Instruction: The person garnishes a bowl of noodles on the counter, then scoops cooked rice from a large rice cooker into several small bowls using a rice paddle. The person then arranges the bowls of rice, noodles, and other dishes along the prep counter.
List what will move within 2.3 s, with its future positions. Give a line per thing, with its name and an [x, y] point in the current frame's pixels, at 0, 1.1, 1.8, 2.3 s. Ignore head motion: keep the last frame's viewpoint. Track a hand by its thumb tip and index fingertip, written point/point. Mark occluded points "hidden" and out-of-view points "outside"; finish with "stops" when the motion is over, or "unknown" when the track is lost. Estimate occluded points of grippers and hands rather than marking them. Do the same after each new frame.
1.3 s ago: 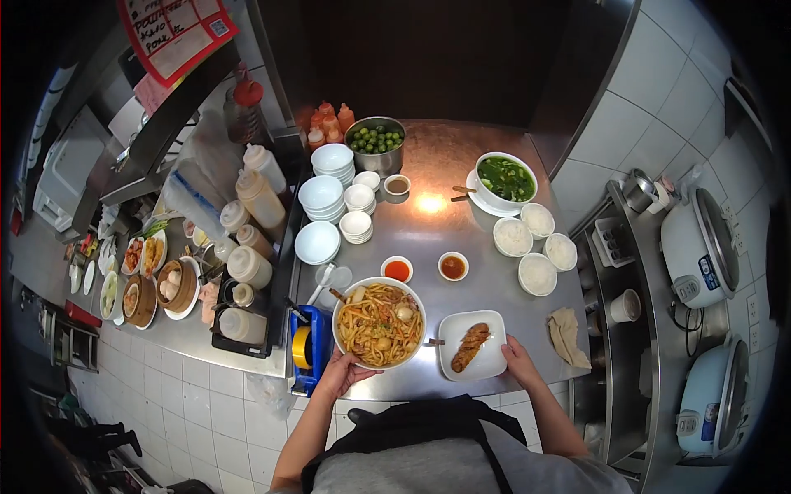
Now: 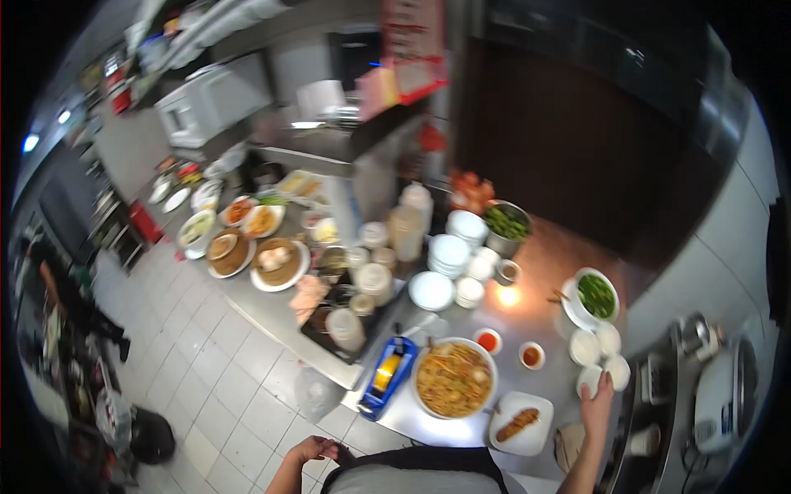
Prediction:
left hand: [332, 441]/[334, 449] [223, 387]/[226, 386] [243, 351]/[247, 351] [238, 351]/[240, 353]
right hand: [580, 391]/[600, 374] [330, 106]/[353, 89] [326, 111]/[344, 91] [312, 99]/[319, 72]

